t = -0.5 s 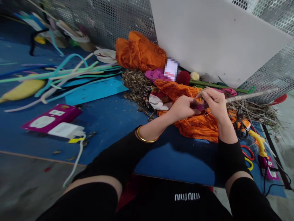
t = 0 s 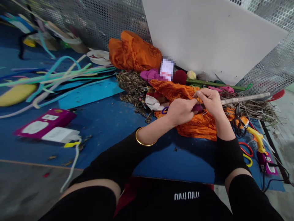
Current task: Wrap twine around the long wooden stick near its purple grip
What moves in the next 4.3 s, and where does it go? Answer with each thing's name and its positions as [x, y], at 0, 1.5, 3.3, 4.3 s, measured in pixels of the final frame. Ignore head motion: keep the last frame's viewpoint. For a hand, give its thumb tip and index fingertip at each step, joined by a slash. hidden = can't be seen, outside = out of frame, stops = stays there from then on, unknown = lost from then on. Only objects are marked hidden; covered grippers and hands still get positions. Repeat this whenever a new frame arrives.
long wooden stick with purple grip: [226, 102] [205, 83] [220, 47] [226, 71]
thin twine: [202, 106] [230, 88] [190, 95] [200, 102]
left hand: [194, 109]/[195, 104] [170, 88]/[173, 81] [189, 90]/[189, 82] [198, 101]/[199, 96]
right hand: [194, 90]/[195, 101] [259, 87]/[257, 92] [188, 96]/[188, 101] [203, 94]/[201, 106]

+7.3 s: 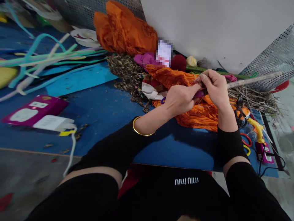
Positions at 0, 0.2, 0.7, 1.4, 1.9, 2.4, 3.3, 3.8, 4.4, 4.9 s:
long wooden stick with purple grip: [231, 85] [233, 84] [214, 72] [200, 80] [228, 45] [226, 22] [228, 41] [227, 48] [230, 54] [235, 69]
thin twine: [202, 98] [204, 99] [237, 75] [231, 81] [218, 77] [200, 89] [201, 90] [206, 93] [200, 97] [201, 93]
left hand: [196, 97]/[199, 88] [195, 95]/[196, 91] [174, 80]/[177, 74] [148, 81]/[151, 73] [181, 78]/[181, 73] [193, 72]/[190, 72] [197, 83]/[196, 79] [196, 84]/[194, 80] [196, 86]/[194, 81] [202, 91]/[194, 90]
right hand: [198, 74]/[199, 81] [201, 72]/[202, 82] [273, 72]/[270, 79] [270, 80]/[270, 84] [248, 69]/[246, 67] [208, 74]/[203, 85] [202, 80]/[198, 92] [215, 74]/[210, 86] [212, 77]/[203, 84] [209, 75]/[204, 84]

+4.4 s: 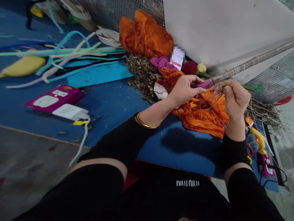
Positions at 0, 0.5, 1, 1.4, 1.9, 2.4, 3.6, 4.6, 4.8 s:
long wooden stick with purple grip: [241, 68] [244, 81] [243, 86] [220, 63] [206, 99] [198, 85] [196, 124] [259, 155] [253, 181]
thin twine: [211, 103] [212, 99] [210, 103] [227, 81] [228, 89] [217, 105] [228, 96] [213, 139] [199, 147]
left hand: [207, 92]/[205, 87] [211, 97]/[204, 95] [209, 96]/[202, 96] [183, 73]/[180, 70] [174, 91]/[173, 89] [160, 75]/[154, 71] [140, 138]/[139, 133] [201, 170]/[195, 162] [206, 184]/[201, 175]
right hand: [225, 87]/[215, 92] [222, 84]/[215, 91] [217, 86]/[211, 95] [262, 87]/[257, 95] [266, 87]/[265, 91] [285, 87]/[279, 93] [280, 81]/[283, 83] [219, 144]/[215, 146] [197, 137]/[198, 140]

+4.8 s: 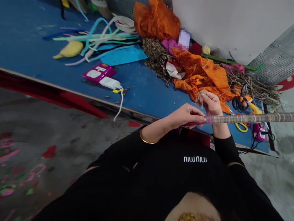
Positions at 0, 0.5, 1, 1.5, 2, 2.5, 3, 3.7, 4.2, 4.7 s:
long wooden stick with purple grip: [239, 118] [230, 74] [229, 80] [230, 88] [228, 86] [227, 75] [226, 95] [224, 99] [225, 102] [208, 84]
thin twine: [203, 104] [206, 105] [202, 108] [203, 110] [205, 109] [206, 108] [208, 105] [219, 91] [222, 92] [233, 90]
left hand: [207, 121]/[204, 122] [200, 108]/[195, 103] [198, 108]/[199, 101] [200, 110]/[199, 107] [200, 107]/[199, 105] [196, 103]/[198, 101] [197, 110]/[199, 105] [194, 112]/[195, 108] [195, 113]/[194, 112] [178, 96]/[180, 91]
right hand: [202, 94]/[202, 102] [213, 113]/[209, 120] [212, 109]/[210, 119] [201, 114]/[199, 122] [206, 118]/[202, 125] [211, 118]/[208, 122] [212, 106]/[207, 114] [197, 87]/[196, 95] [191, 91]/[194, 100] [225, 104]/[224, 109]

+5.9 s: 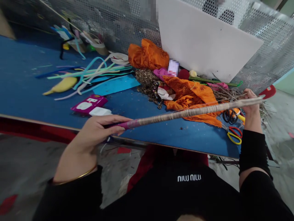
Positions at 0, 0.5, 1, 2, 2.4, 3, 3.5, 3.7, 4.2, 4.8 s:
long wooden stick with purple grip: [184, 114] [147, 39] [170, 42] [186, 38] [192, 35] [208, 58] [222, 75] [224, 87] [224, 100] [222, 106]
thin twine: [225, 101] [216, 91] [207, 104] [191, 128] [189, 128] [200, 127] [193, 126] [190, 130] [192, 132] [192, 133]
left hand: [130, 125]/[132, 121] [152, 84]/[153, 87] [164, 92]/[163, 91] [169, 95]/[169, 93] [171, 95]/[170, 93] [182, 100]/[181, 98] [189, 112]/[188, 108] [194, 118]/[192, 114] [195, 125]/[194, 114] [194, 127]/[193, 124]
right hand: [244, 88]/[244, 93] [293, 90]/[277, 96] unknown

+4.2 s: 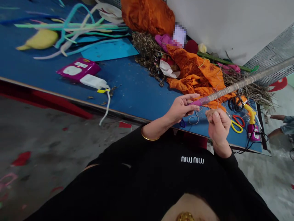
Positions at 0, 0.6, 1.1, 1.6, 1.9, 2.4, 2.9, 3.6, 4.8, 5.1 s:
long wooden stick with purple grip: [239, 85] [234, 92] [229, 99] [229, 101] [233, 95] [198, 98] [221, 76] [227, 78] [231, 96] [230, 101]
thin twine: [198, 115] [199, 117] [201, 115] [198, 118] [201, 117] [216, 117] [207, 108] [199, 110] [198, 118] [196, 104]
left hand: [201, 108]/[200, 97] [199, 111]/[198, 108] [195, 113]/[196, 108] [194, 115]/[196, 108] [192, 113]/[193, 106] [163, 104]/[163, 99] [165, 102]/[164, 98] [191, 105]/[190, 103] [196, 116]/[193, 110] [195, 116]/[192, 113]
right hand: [214, 112]/[208, 121] [211, 110]/[206, 118] [203, 94]/[201, 102] [197, 96]/[197, 104] [213, 97]/[210, 106] [266, 95]/[263, 102] [248, 93]/[253, 92] [206, 110]/[202, 117] [204, 112]/[201, 120] [197, 98]/[197, 106]

